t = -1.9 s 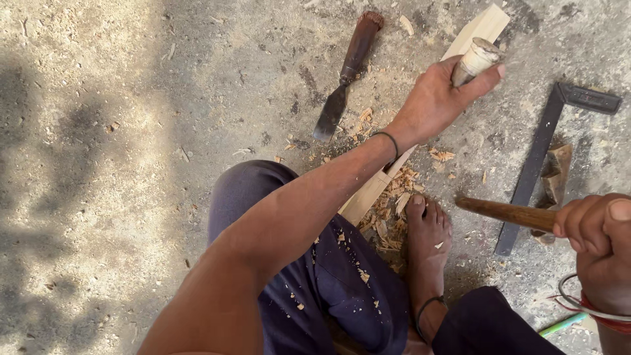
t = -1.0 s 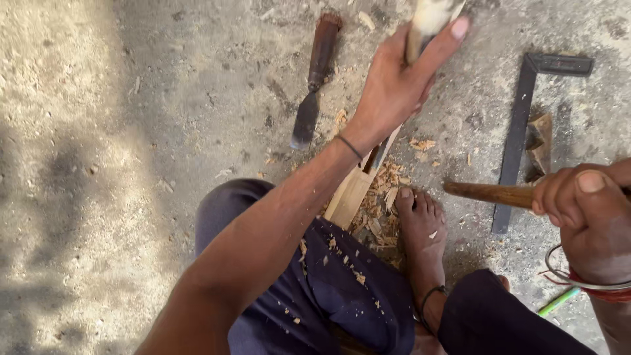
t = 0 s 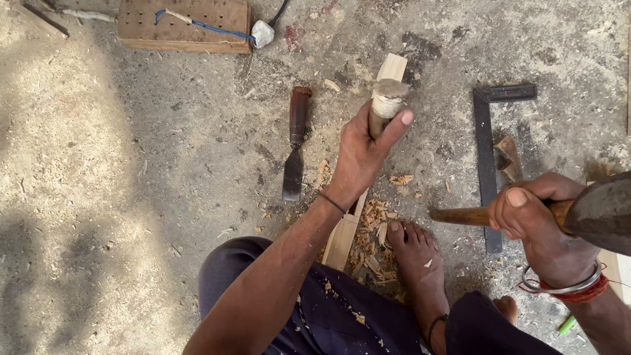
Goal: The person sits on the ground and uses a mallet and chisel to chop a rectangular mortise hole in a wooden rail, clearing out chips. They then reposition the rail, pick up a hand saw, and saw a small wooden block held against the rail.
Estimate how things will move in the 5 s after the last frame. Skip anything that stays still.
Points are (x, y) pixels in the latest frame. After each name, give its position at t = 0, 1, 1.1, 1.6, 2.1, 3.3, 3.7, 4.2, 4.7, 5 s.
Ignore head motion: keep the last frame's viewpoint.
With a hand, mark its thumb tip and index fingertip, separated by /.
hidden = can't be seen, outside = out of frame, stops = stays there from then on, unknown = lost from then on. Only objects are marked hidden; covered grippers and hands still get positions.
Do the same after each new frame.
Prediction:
narrow chisel with pale-topped handle: (383, 110) (346, 93) (343, 115) stops
wooden-handled adze hammer: (554, 214) (570, 191) (524, 180) (442, 214) (446, 192) (446, 185) (442, 185) (437, 187) (436, 182) (442, 184)
long wooden rail with mortise: (357, 202) (357, 202) (357, 202) (357, 202) (357, 202) (333, 143) (348, 133) (354, 128) (384, 149) (416, 184)
left hand: (406, 119)/(395, 116) (341, 119)/(335, 96) (366, 126)/(350, 109) (251, 153)/(254, 141) (279, 348)/(283, 340) (237, 229)/(228, 210) (223, 219)/(220, 211) (232, 227)/(229, 221) (396, 317)/(404, 285) outside/(454, 336)
right hand: (523, 194)/(523, 216) (481, 178)/(490, 195) (468, 190)/(482, 196) (425, 216)/(435, 236) (431, 208)/(434, 201) (430, 205)/(434, 202) (427, 203)/(432, 200) (410, 193)/(414, 184) (383, 177)/(381, 171) (377, 171)/(378, 165)

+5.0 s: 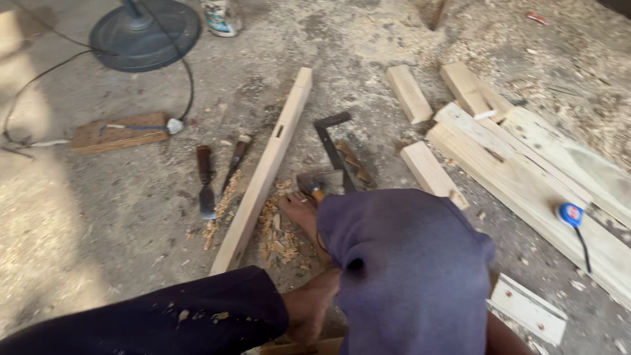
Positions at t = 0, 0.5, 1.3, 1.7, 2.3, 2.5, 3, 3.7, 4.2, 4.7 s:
wooden-handled adze hammer: (317, 190) (359, 180) (416, 157) (409, 171) stops
left hand: (348, 319)/(366, 300) (295, 240)/(286, 221) (262, 264)/(242, 236) (275, 232)/(258, 206) (236, 193)/(233, 177) (241, 190)/(236, 179) (239, 152)/(241, 135) (323, 151)/(337, 133) (301, 149)/(310, 133) (312, 144)/(325, 126)
right hand: (279, 200)/(277, 195) (351, 206)/(354, 204) (347, 264)/(355, 265) (358, 262)/(370, 269) (428, 212)/(423, 197) (393, 202)/(390, 184) (382, 221)/(382, 204) (605, 323)/(601, 318) outside (402, 271)/(426, 246)

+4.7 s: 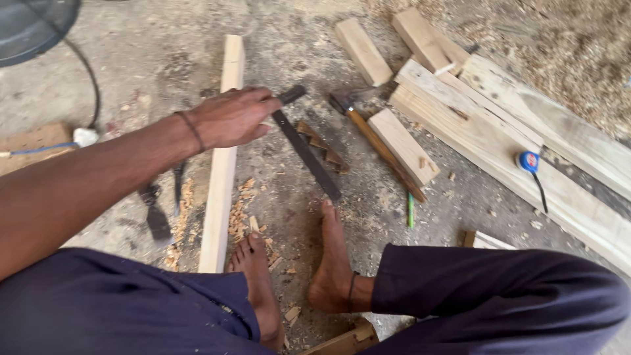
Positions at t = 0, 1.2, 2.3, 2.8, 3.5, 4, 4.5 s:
narrow chisel with pale-topped handle: (178, 182) (178, 182) (178, 182) (174, 153) (72, 215) stops
long wooden rail with mortise: (222, 177) (222, 177) (222, 177) (222, 177) (222, 177) (187, 217) (141, 275)
hand saw with white handle: hidden hidden (331, 93) (270, 95) (290, 146) (279, 153) (276, 160)
left hand: (263, 132)/(273, 106) (258, 109)/(264, 84) (207, 135)/(207, 114) (193, 180)/(173, 147) (233, 205)/(200, 186) (185, 259)/(170, 234) (171, 278)/(150, 258)
right hand: (380, 242)/(398, 213) (324, 145)/(353, 92) (353, 162)/(360, 152) (300, 157)/(311, 157) (307, 201)/(328, 188) (302, 202)/(325, 180) (397, 126)/(400, 119)

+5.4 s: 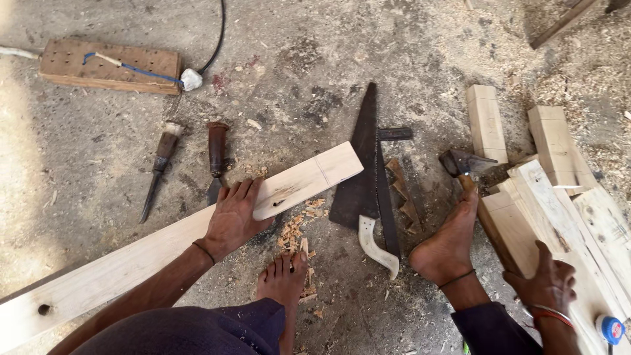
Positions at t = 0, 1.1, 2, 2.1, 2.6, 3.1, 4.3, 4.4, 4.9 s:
long wooden rail with mortise: (177, 242) (176, 227) (162, 196) (166, 192) (161, 179) (171, 184) stops
hand saw with white handle: (360, 187) (360, 187) (359, 183) (363, 183) (414, 166) (360, 165) (339, 188) stops
small wooden block: (513, 235) (375, 202) (308, 192) (308, 192) (308, 192) (308, 192) (308, 192) (308, 192) (284, 172)
left hand: (269, 223)/(256, 178) (254, 221)/(238, 165) (259, 197)/(250, 146) (261, 195)/(250, 145) (268, 167)/(256, 114) (289, 70)/(283, 17) (308, 157)/(294, 112) (315, 164)/(288, 116) (295, 190)/(283, 150)
right hand: (498, 275)/(536, 242) (382, 223)/(398, 219) (356, 237)/(376, 203) (361, 233)/(379, 199) (408, 206)/(408, 196) (363, 196)/(358, 193) (342, 232)/(337, 232) (343, 232)/(337, 230) (338, 227)/(335, 227)

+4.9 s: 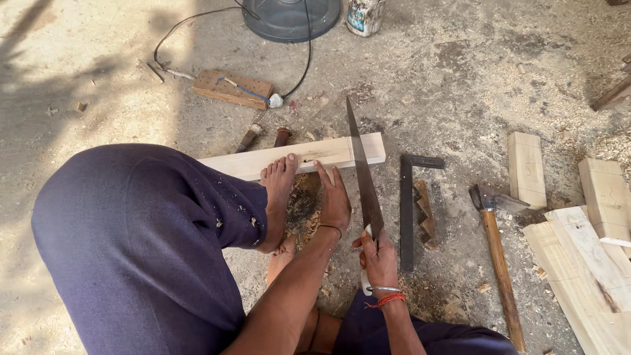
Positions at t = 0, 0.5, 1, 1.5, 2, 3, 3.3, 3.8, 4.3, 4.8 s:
long wooden rail with mortise: (251, 164) (251, 164) (245, 168) (245, 167) (246, 167) (243, 167) stops
hand saw with white handle: (367, 195) (366, 193) (378, 204) (380, 200) (369, 166) (366, 147) (391, 212) (396, 220) (376, 184) (398, 225)
left hand: (337, 200)/(333, 165) (330, 181)/(328, 171) (355, 172)/(350, 146) (350, 182)/(349, 145) (352, 178)/(351, 141) (351, 176)/(351, 140) (353, 176)/(352, 141) (354, 175)/(352, 140) stops
right hand: (365, 232)/(363, 234) (365, 231)/(362, 235) (378, 243)/(374, 243) (385, 247)/(379, 245) (369, 201)/(366, 216) (366, 180)/(366, 192) (393, 249)/(389, 265) (398, 263)/(393, 276) (375, 215)/(374, 234) (403, 273)/(398, 292)

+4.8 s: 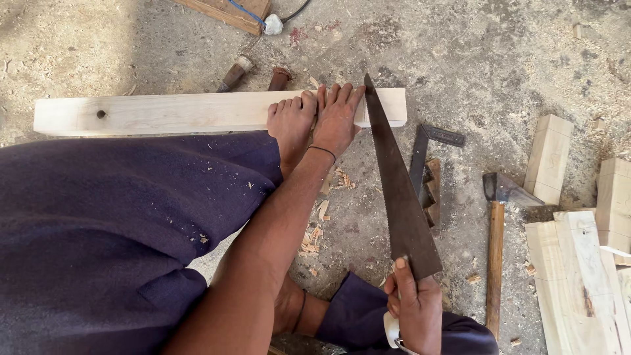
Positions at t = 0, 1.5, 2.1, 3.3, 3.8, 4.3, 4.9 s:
long wooden rail with mortise: (221, 112) (242, 121) (228, 129) (232, 116) (250, 121) (230, 112) (230, 101)
hand saw with white handle: (402, 205) (440, 198) (435, 198) hidden hidden (402, 196) (387, 177)
left hand: (355, 131)/(361, 85) (358, 127)/(357, 105) (365, 139)/(363, 111) (380, 128)/(367, 117) (375, 119)/(367, 109) (362, 117)/(357, 94) (350, 132)/(355, 82)
right hand: (401, 261)/(392, 278) (423, 263)/(409, 273) (421, 260)/(408, 267) unknown

